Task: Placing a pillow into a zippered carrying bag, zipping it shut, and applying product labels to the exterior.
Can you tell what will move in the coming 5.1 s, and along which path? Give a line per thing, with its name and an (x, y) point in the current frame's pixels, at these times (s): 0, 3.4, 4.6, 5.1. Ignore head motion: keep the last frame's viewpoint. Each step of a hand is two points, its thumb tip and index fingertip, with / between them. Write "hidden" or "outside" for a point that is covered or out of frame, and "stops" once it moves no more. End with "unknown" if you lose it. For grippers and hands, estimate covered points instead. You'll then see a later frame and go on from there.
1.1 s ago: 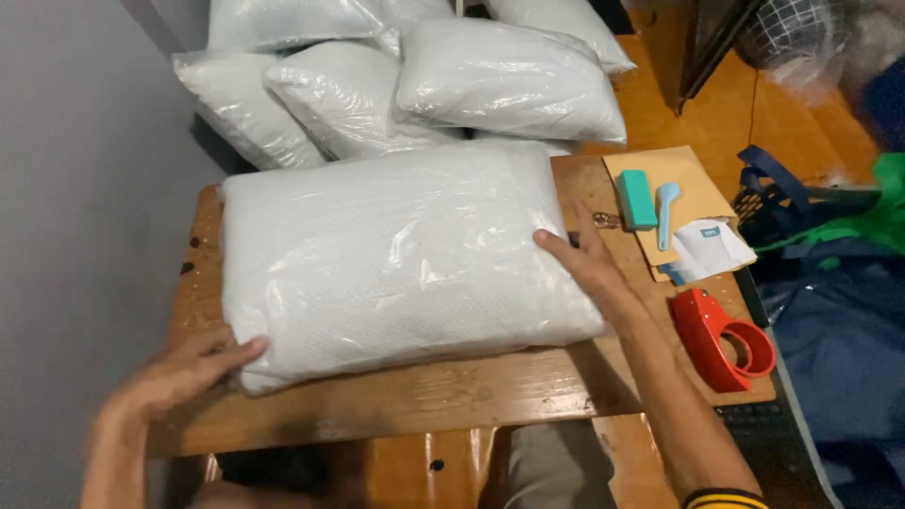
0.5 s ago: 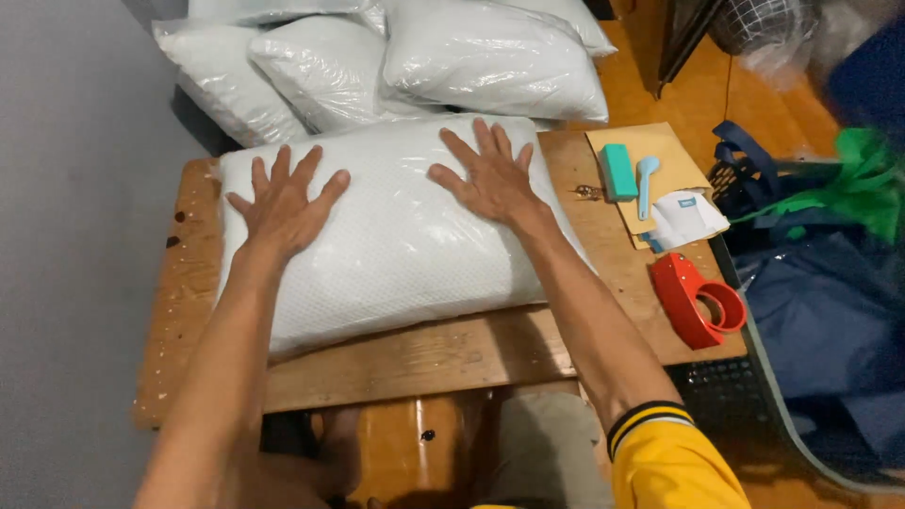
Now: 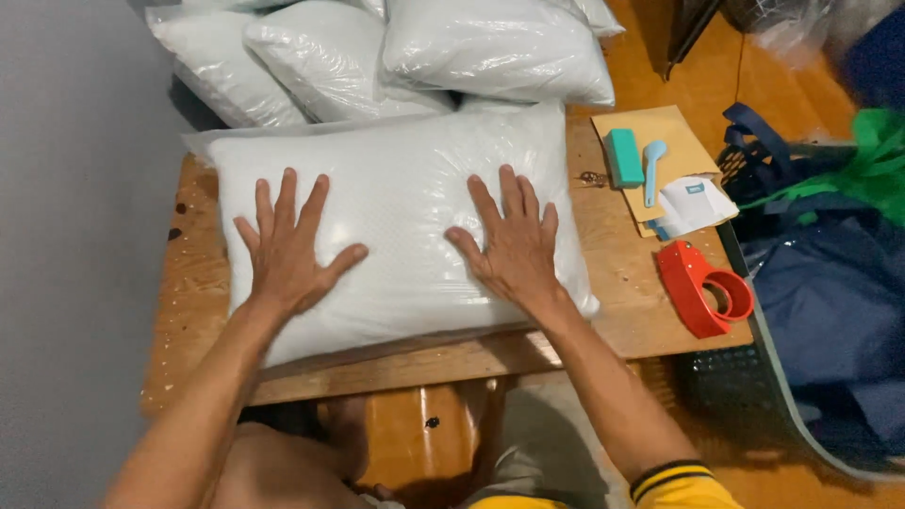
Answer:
white plastic-wrapped pillow: (400, 238) (367, 267) stops
navy zippered carrying bag with clear panel: (831, 311) (469, 92) (261, 104) (304, 188)
left hand: (369, 247)/(325, 181) (439, 263)/(361, 106) (110, 196)/(73, 192) (187, 212)/(158, 182)
right hand: (450, 230)/(473, 184) (412, 299)/(399, 278) (440, 292)/(417, 246) (390, 235)/(453, 187)

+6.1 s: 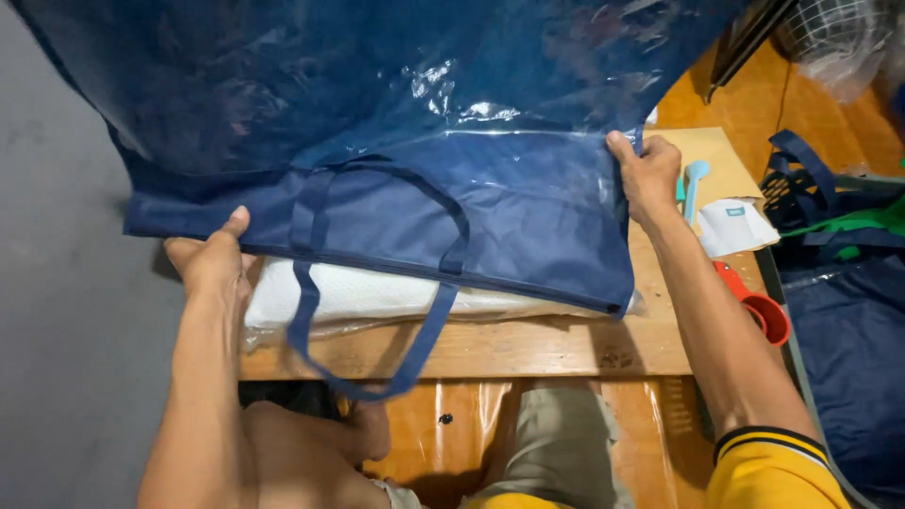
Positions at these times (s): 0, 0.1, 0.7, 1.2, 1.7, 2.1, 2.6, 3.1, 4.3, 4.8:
navy zippered carrying bag with clear panel: (389, 120) (385, 121) (391, 126) (423, 174) (417, 181) (424, 183) (439, 179) (441, 181) (456, 182) (440, 182)
left hand: (245, 205)/(195, 219) (254, 207)/(205, 220) (233, 220)/(204, 230) (256, 239)/(244, 247) (195, 260)/(181, 251) (176, 258)/(178, 252) (423, 188)/(381, 148) (648, 268)/(650, 245) (512, 271)/(503, 273) (294, 281)/(290, 278)
right hand: (616, 135)/(633, 150) (611, 137)/(647, 139) (517, 194)/(535, 169) (483, 243)/(510, 205) (483, 250)/(510, 213) (481, 251)/(509, 214) (659, 255)/(668, 238) (653, 267)/(665, 250) (661, 265)/(676, 261) (662, 260)/(675, 255)

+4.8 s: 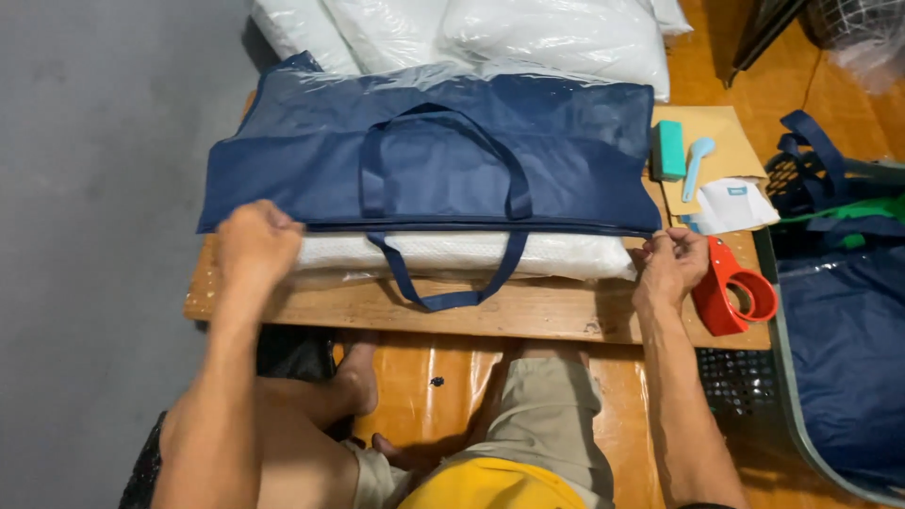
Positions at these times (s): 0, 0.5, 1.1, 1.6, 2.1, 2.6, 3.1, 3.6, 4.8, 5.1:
navy zippered carrying bag with clear panel: (438, 141) (438, 140) (436, 138) (438, 117) (421, 100) (415, 1) (423, 26) (426, 28) (441, 53) (443, 54)
left hand: (294, 228)/(291, 226) (243, 225)/(220, 202) (328, 190)/(336, 183) (363, 183)/(333, 142) (341, 140)/(321, 77) outside (303, 15)/outside (282, 19)/(291, 11) (304, 99)/(294, 105) (310, 115)/(299, 93)
right hand: (656, 233)/(669, 229) (665, 223)/(685, 217) (547, 229)/(555, 216) (540, 196)/(553, 176) (532, 164)/(538, 151) (562, 26)/(563, 12) (534, 42)/(545, 35) (603, 48)/(611, 33) (620, 86)/(606, 76) (615, 87)/(603, 92)

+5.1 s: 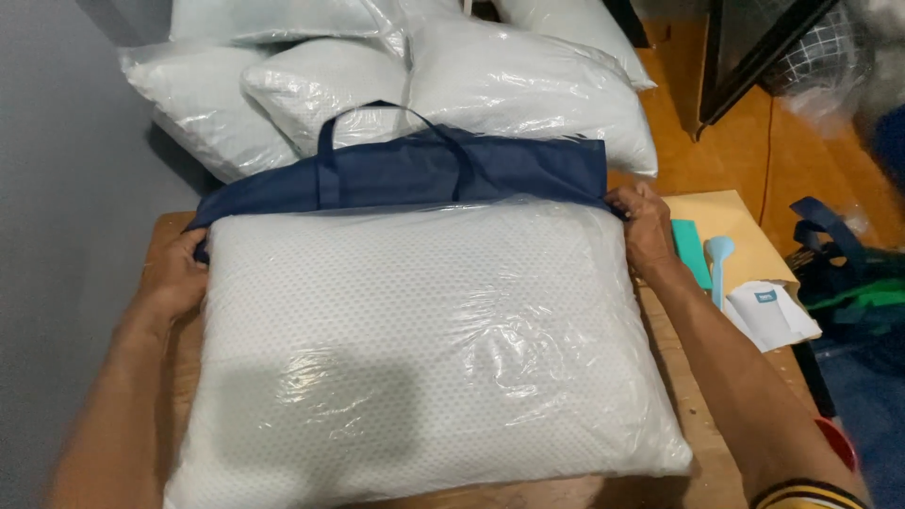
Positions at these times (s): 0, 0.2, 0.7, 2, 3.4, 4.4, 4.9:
navy zippered carrying bag with clear panel: (407, 174) (404, 174) (404, 185) (412, 214) (404, 222) (412, 244) (408, 254)
left hand: (234, 264)/(217, 231) (225, 261)/(222, 226) (169, 270)/(173, 259) (221, 247)/(193, 259) (170, 299)/(180, 309) (197, 343)/(180, 331) (185, 358)/(168, 345)
right hand: (622, 200)/(607, 205) (626, 216)/(608, 217) (644, 220)/(636, 203) (649, 235)/(642, 217) (655, 280)/(643, 251) (653, 314)/(669, 282) (665, 309)/(667, 280)

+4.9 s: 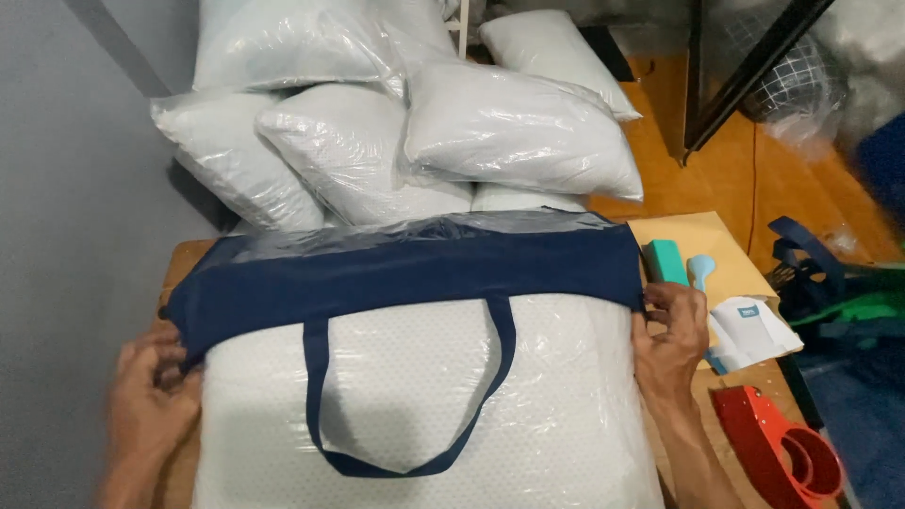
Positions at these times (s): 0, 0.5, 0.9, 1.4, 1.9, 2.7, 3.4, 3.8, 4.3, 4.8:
white plastic-wrapped pillow: (421, 382) (421, 382) (421, 382) (421, 382) (421, 382) (421, 382) (432, 425) (444, 445) outside outside
navy zippered carrying bag with clear panel: (407, 269) (409, 277) (418, 296) (418, 283) (405, 275) (407, 316) (416, 298) (421, 299) (427, 316) (436, 319)
left hand: (203, 368)/(188, 356) (165, 356)/(167, 354) (194, 405)/(185, 400) (203, 381)/(205, 369) (180, 388)/(179, 371) (178, 455)/(181, 437) (192, 419)/(194, 422) (228, 454)/(213, 429) (204, 460)/(204, 436) (228, 459)/(202, 494)
right hand: (646, 314)/(646, 288) (657, 304)/(642, 298) (655, 357)/(647, 339) (629, 318)/(625, 305) (636, 305)/(630, 300) (641, 411)/(636, 413) (660, 347)/(654, 343) (623, 413)/(644, 361) (652, 408)/(657, 393) (633, 425)/(662, 419)

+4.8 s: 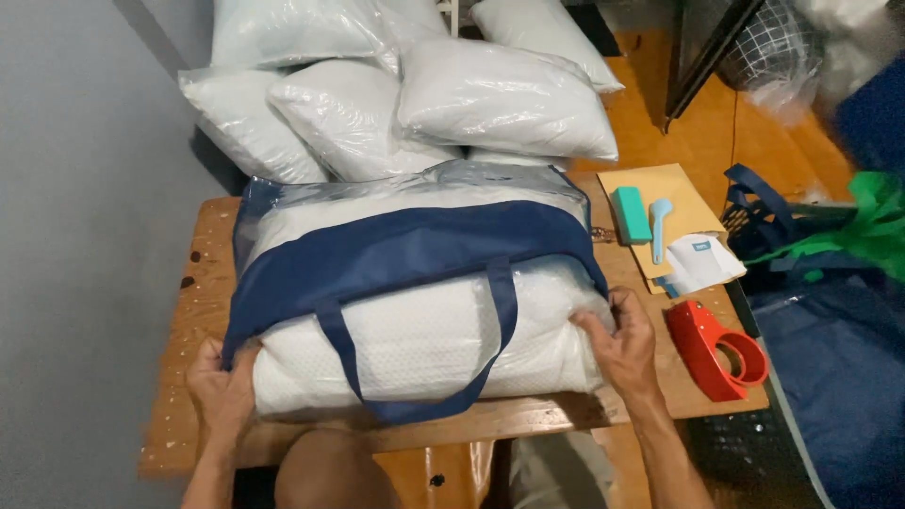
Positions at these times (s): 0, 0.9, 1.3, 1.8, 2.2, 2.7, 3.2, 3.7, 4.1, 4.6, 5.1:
white plastic-wrapped pillow: (420, 300) (417, 284) (418, 269) (419, 265) (422, 247) (422, 246) (434, 252) (415, 231) (428, 261) (422, 249) (429, 260)
navy zippered carrying bag with clear panel: (417, 233) (412, 232) (409, 232) (412, 235) (414, 227) (414, 246) (420, 249) (410, 236) (425, 272) (422, 265) (423, 262)
left hand: (254, 348)/(235, 369) (271, 347)/(240, 350) (271, 356)/(239, 351) (254, 352)/(245, 340) (272, 340)/(236, 331) (263, 343)/(247, 346) (269, 361)/(226, 323) (268, 358)/(263, 319) (274, 387)/(229, 332) (263, 349)/(263, 320) (248, 393)/(230, 329)
right hand: (578, 316)/(601, 310) (566, 331)/(596, 318) (565, 320)/(597, 296) (576, 311)/(596, 304) (563, 281)/(599, 263) (577, 303)/(593, 300) (581, 312)/(600, 269) (582, 262)/(589, 239) (611, 325)/(622, 294) (582, 298)/(593, 271) (613, 303)/(611, 266)

